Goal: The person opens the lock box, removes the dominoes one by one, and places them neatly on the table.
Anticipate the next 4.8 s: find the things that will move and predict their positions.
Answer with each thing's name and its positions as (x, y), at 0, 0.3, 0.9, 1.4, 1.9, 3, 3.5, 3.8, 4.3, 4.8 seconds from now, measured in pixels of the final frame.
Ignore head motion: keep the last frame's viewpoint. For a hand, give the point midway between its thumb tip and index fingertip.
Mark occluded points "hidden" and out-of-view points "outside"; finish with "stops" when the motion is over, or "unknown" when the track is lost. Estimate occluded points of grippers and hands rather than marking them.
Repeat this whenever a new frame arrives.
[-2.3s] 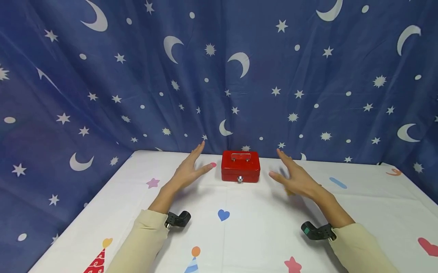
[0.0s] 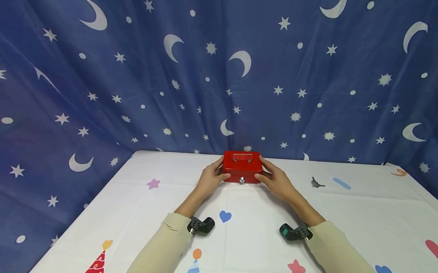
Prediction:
red metal lock box: (242, 167) (242, 168) (242, 168) (242, 171) (242, 173) (241, 178) (241, 180) (240, 181) stops
left hand: (226, 165) (226, 165) (226, 166) (226, 169) (225, 171) (223, 176) (223, 177) (223, 179) (223, 180) (222, 183)
right hand: (256, 166) (257, 167) (257, 168) (258, 171) (258, 174) (257, 179) (258, 180) unknown

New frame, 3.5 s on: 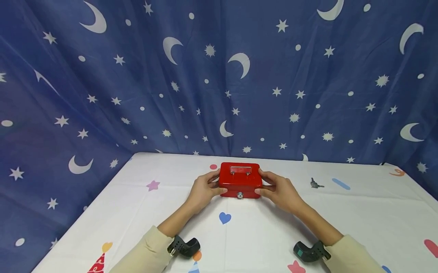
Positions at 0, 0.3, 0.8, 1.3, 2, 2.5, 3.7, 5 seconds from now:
red metal lock box: (240, 180) (240, 181) (240, 183) (239, 185) (239, 188) (239, 191) stops
left hand: (223, 178) (223, 180) (222, 181) (221, 184) (220, 188) stops

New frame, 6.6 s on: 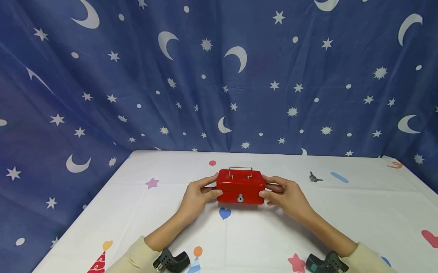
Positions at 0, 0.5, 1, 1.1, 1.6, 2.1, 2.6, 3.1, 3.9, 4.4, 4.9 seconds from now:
right hand: (259, 186) (259, 186) (261, 187) (261, 186) (262, 192) (262, 188) (261, 188) (264, 183) (303, 164) (311, 177) (310, 179)

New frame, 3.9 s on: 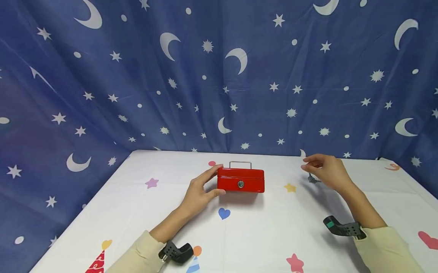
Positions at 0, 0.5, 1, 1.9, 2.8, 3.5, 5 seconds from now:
small keys on a ring: (312, 179) (311, 176) (310, 177) (306, 174) (298, 166) (285, 165) (246, 186)
right hand: (302, 164) (310, 178) (309, 180) (307, 175) (296, 162) (283, 162) (249, 186)

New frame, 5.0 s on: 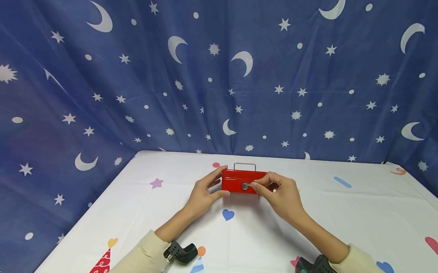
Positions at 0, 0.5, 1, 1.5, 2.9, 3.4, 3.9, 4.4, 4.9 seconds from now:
right hand: (254, 187) (249, 187) (244, 187) (245, 188) (245, 187) (244, 189) stops

